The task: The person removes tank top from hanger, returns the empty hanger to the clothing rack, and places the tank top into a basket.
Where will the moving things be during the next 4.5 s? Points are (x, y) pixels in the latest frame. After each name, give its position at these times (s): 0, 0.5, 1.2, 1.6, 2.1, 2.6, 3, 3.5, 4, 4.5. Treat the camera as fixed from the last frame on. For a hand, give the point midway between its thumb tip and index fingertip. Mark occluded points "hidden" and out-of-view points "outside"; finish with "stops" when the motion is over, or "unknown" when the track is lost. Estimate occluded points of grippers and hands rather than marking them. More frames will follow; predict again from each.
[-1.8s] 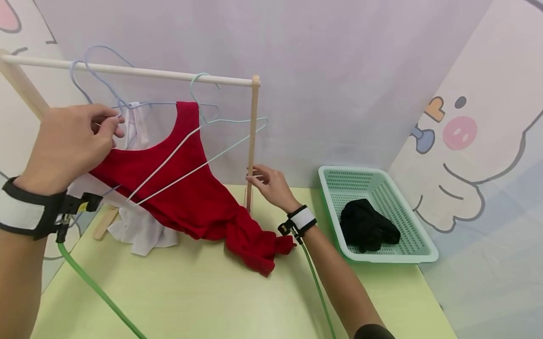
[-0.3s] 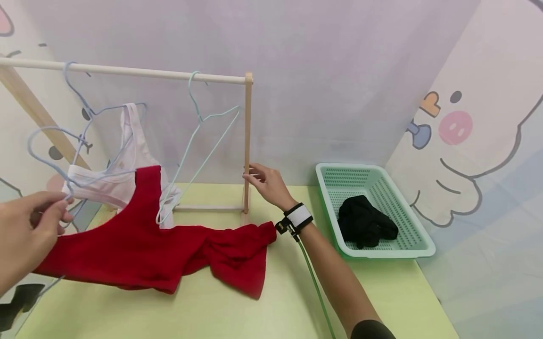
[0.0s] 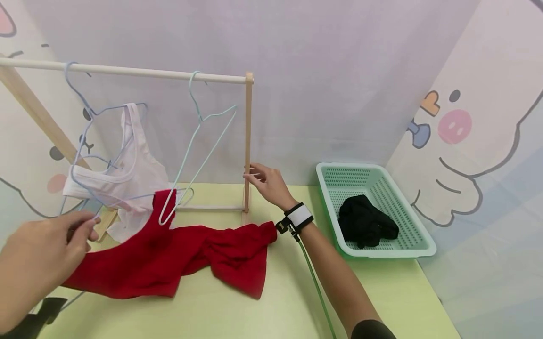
red tank top: (165, 256) (189, 258) (205, 257) (208, 257) (217, 254) (225, 251) (230, 247) stops
blue wire hanger: (109, 207) (142, 251) (171, 265) (184, 261) (196, 232) (210, 210) (215, 197) (204, 198) (196, 201) (186, 200)
left hand: (98, 222) (137, 266) (169, 281) (179, 275) (191, 247) (206, 225) (211, 210) (201, 211) (192, 214) (181, 213)
right hand: (249, 171) (248, 172) (249, 171) (250, 170) (250, 172) (262, 175) (264, 194) (270, 194) (276, 194) (281, 194)

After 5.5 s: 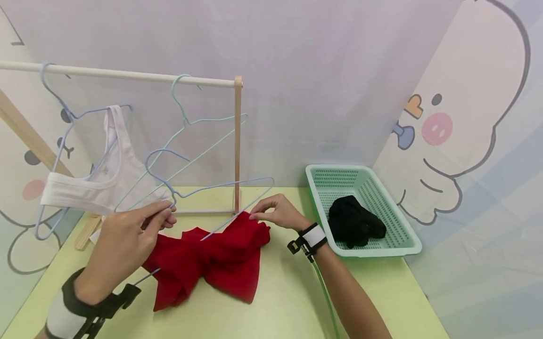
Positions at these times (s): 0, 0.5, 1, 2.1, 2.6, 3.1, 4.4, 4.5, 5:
red tank top: (212, 256) (208, 264) stops
blue wire hanger: (177, 196) (183, 184) (188, 170) (104, 183) (75, 157) (47, 133) (115, 116) stops
left hand: (175, 210) (185, 199) (189, 186) (100, 204) unknown
right hand: (255, 218) (236, 237) (229, 249) stops

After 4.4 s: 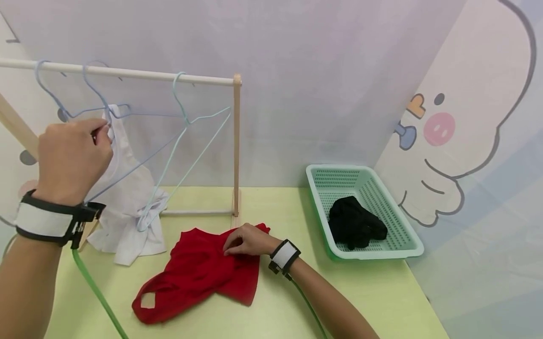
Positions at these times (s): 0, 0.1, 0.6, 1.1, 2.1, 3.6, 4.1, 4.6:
red tank top: (204, 269) (204, 269) (205, 267) (205, 268) (216, 266) (259, 232) (290, 215) hidden
left hand: (108, 128) (108, 130) (109, 135) (79, 149) (207, 263) (255, 225) (285, 208) unknown
right hand: (230, 254) (229, 254) (229, 253) (229, 253) (238, 255) (281, 221) (310, 207) unknown

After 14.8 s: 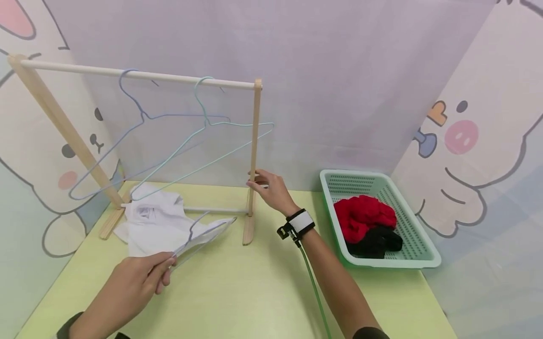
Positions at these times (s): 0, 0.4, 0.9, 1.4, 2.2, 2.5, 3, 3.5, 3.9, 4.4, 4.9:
white tank top: (161, 231) (177, 236) (196, 243) (211, 253) (212, 252) (211, 251) (208, 253) (208, 259) (197, 266) (192, 270) (187, 273)
blue wire hanger: (190, 239) (207, 252) (217, 260) (212, 239) (198, 222) (191, 223) (185, 218) (192, 214) (198, 208) (201, 199) (201, 184)
left hand: (181, 266) (193, 276) (199, 284) (193, 264) (183, 246) (176, 246) (173, 244) (184, 237) (190, 231) (196, 223) (198, 210)
right hand: (251, 179) (251, 179) (251, 180) (263, 174) (274, 216) (281, 214) (278, 222) (247, 239) (214, 268) (202, 282) (200, 285)

